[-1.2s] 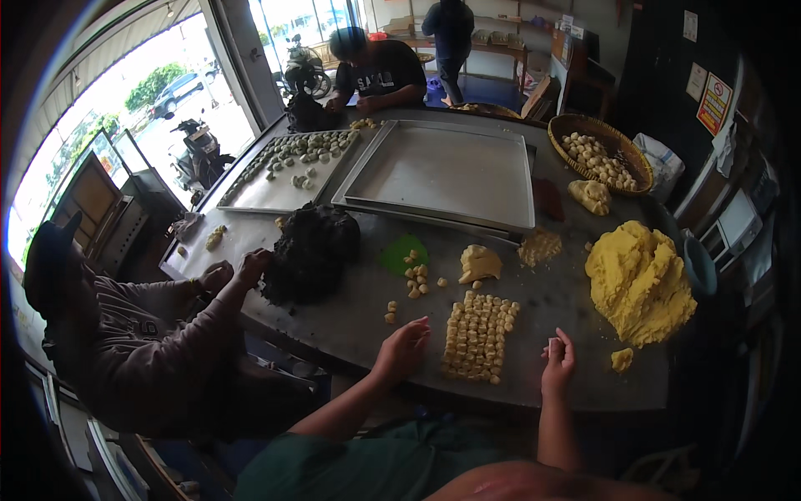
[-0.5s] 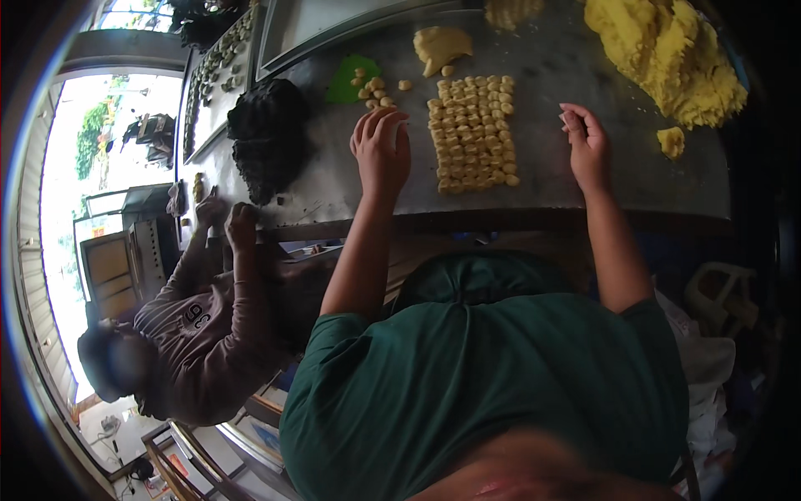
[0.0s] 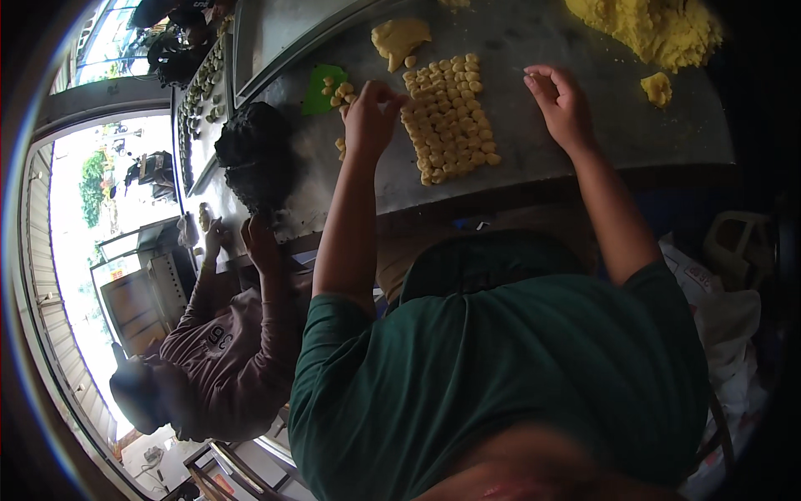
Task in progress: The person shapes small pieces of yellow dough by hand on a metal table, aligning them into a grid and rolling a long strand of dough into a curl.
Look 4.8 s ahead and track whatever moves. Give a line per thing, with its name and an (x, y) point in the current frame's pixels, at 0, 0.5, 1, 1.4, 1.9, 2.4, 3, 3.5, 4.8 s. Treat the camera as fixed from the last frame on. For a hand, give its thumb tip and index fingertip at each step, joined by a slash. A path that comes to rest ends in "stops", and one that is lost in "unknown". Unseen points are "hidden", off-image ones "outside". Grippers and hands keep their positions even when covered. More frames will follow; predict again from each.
small yellow dough piece: hidden hidden hidden hidden (406, 109) (407, 111) (387, 150) (405, 157) hidden
left hand: (401, 96)/(386, 89) (407, 179)/(411, 172) (406, 177)/(404, 164) (403, 173)/(402, 166) (363, 137)/(342, 120) (408, 115)/(397, 109) (391, 156)/(376, 144) (408, 165)/(400, 153) (391, 159)/(392, 146)
right hand: (527, 80)/(528, 72) (500, 68)/(501, 59) (453, 55)/(452, 48) (460, 57)/(461, 53) (473, 54)/(475, 44) (469, 61)/(468, 57) (461, 56)/(458, 49) (456, 69)/(455, 67) (476, 63)/(475, 56)

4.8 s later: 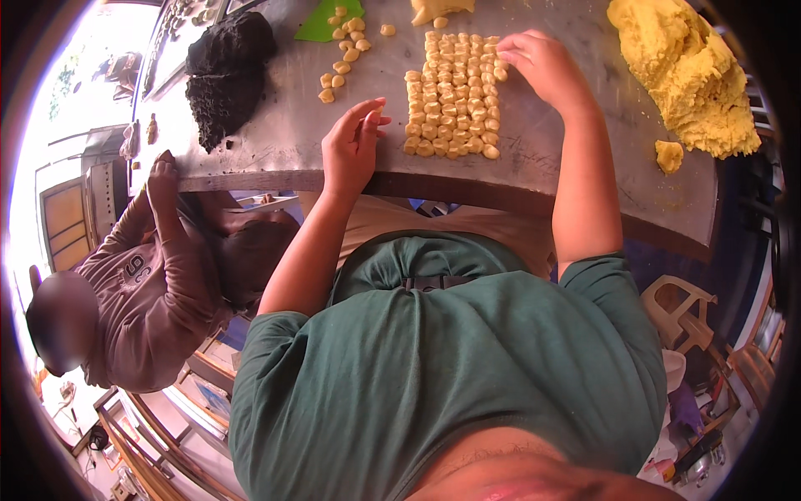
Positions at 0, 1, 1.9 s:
small yellow dough piece: (501, 64) (499, 66) (477, 63)
right hand: (501, 53)/(502, 46) (497, 63)/(497, 56) (465, 61)/(468, 52)

